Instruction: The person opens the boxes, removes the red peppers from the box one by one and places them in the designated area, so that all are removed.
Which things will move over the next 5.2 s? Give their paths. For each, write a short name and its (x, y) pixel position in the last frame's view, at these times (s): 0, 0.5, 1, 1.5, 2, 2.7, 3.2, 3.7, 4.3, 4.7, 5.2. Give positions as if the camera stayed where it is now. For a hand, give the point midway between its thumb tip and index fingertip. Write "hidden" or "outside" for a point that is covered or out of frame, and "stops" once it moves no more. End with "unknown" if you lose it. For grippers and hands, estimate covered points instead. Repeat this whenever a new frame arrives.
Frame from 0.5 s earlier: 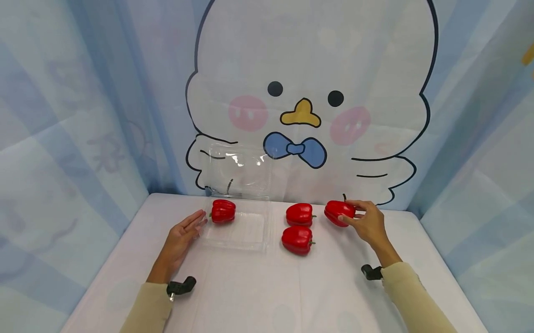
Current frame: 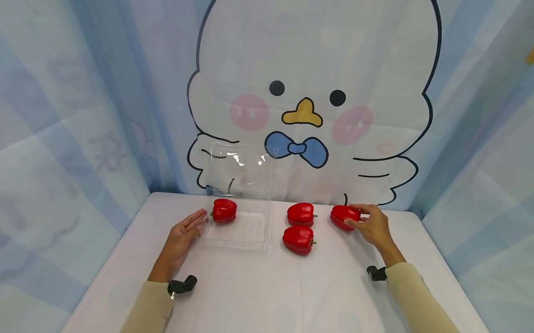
right hand: (349, 211) (351, 212) (351, 206) (331, 199) (308, 197) (274, 198) (255, 201) (242, 204) (229, 207) (226, 207) (224, 207)

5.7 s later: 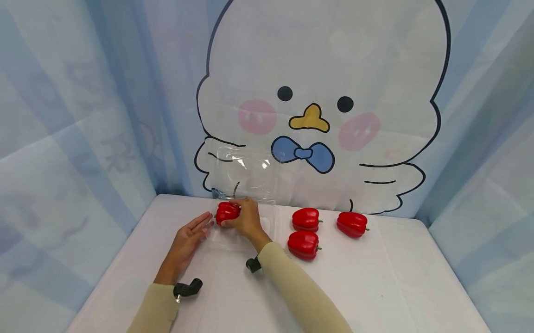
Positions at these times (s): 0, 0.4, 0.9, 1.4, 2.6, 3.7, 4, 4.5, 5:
red bell pepper: (229, 214) (228, 215) (232, 214) (236, 211) (258, 207) (308, 216) (321, 222) (336, 232) (349, 243)
right hand: (229, 210) (229, 212) (233, 212) (238, 209) (260, 207) (310, 216) (323, 221) (338, 231) (350, 240)

